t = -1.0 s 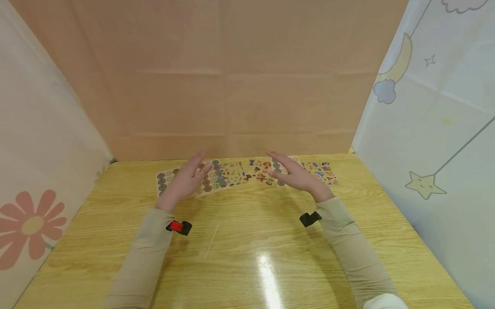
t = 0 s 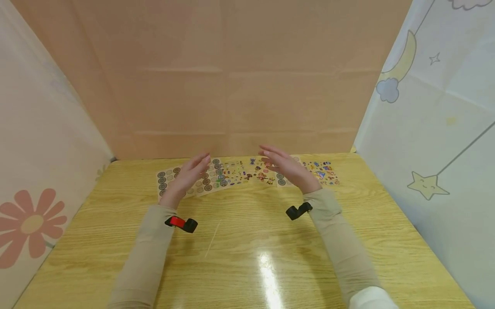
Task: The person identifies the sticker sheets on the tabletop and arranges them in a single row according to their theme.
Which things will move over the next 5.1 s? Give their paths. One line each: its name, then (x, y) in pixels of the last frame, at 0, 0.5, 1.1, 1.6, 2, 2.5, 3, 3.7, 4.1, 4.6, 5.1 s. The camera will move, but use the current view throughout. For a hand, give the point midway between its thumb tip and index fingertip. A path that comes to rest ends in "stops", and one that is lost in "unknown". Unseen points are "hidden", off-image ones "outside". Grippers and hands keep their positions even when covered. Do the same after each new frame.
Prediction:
left hand: (211, 155) (211, 162) (211, 162) (211, 162) (212, 164) (209, 164) (209, 166) (216, 174) stops
right hand: (266, 149) (255, 156) (256, 157) (255, 157) (254, 158) (253, 159) (253, 160) (256, 159) (259, 158) (256, 159) (252, 166)

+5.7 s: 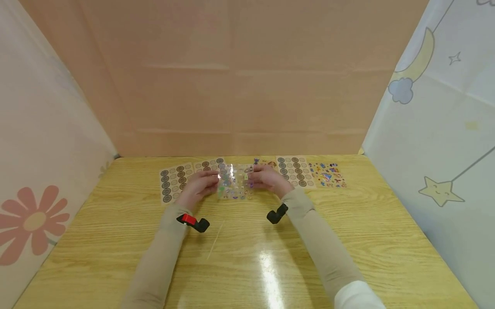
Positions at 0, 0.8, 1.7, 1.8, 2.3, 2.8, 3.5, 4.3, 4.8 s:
clear sheet of small food stickers: (234, 182) (219, 199) (176, 226) (171, 227) (157, 235) (153, 236) (152, 235) (148, 236) (147, 235)
left hand: (220, 176) (201, 193) (158, 223) (154, 225) (139, 231) (135, 234) (132, 233) (124, 233) (126, 228)
right hand: (252, 174) (236, 188) (201, 211) (197, 214) (183, 224) (179, 226) (181, 225) (179, 225) (183, 221)

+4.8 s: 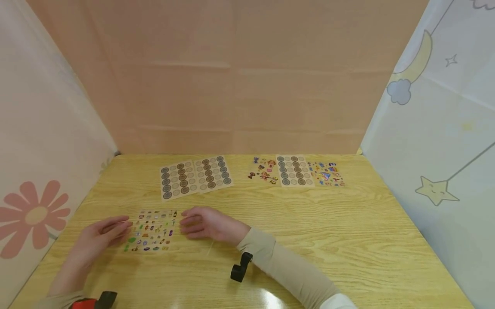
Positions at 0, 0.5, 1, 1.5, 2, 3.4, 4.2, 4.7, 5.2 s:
clear sheet of cartoon character stickers: (264, 170) (264, 170) (264, 170) (264, 170) (264, 170) (252, 171) stops
left hand: (128, 224) (179, 204) (211, 193) (231, 185) (243, 175) (241, 162) stops
right hand: (184, 217) (206, 198) (229, 182) (248, 173) (269, 167) (272, 164) (280, 162) stops

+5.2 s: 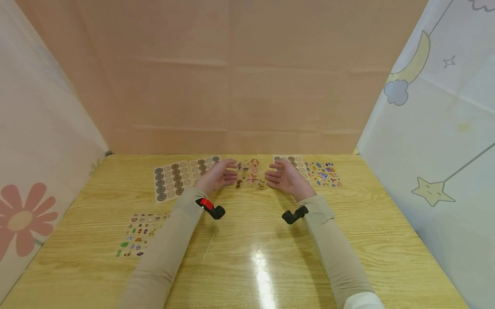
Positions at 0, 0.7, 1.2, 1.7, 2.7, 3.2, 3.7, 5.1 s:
clear sheet of cartoon character stickers: (251, 173) (254, 175) (256, 173) (256, 171) (240, 193) (221, 211) (208, 232) (183, 240)
left hand: (240, 164) (241, 165) (241, 166) (243, 172) (221, 189) (205, 208) (192, 226) (167, 229)
right hand: (276, 164) (272, 168) (271, 168) (271, 165) (257, 190) (246, 201) (234, 217) (217, 225)

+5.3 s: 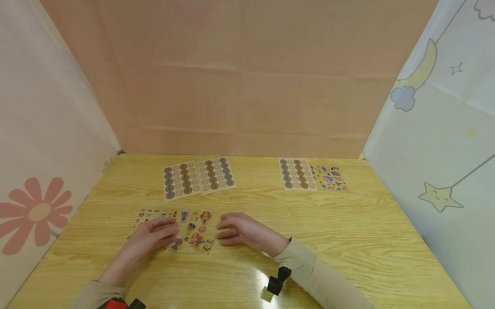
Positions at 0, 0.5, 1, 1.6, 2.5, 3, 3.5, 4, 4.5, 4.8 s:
left hand: (175, 226) (177, 225) (176, 224) (175, 224) (180, 221) (223, 209) (269, 192) (290, 179) (307, 170) (312, 171)
right hand: (224, 223) (225, 222) (225, 222) (225, 222) (230, 222) (258, 207) (305, 190) (340, 180) (352, 173) (354, 172)

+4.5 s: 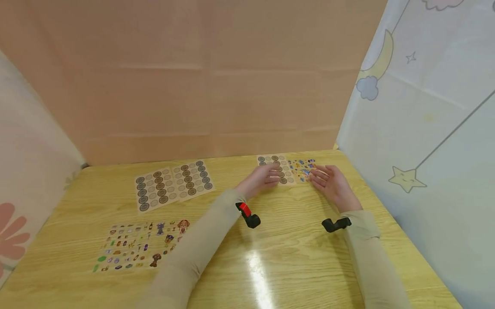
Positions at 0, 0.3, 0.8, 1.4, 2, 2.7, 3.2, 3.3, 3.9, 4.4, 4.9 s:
right hand: (327, 165) (329, 164) (329, 166) (332, 164) (340, 163) (331, 163) (330, 164) (330, 164) (326, 164) (322, 164) (319, 170)

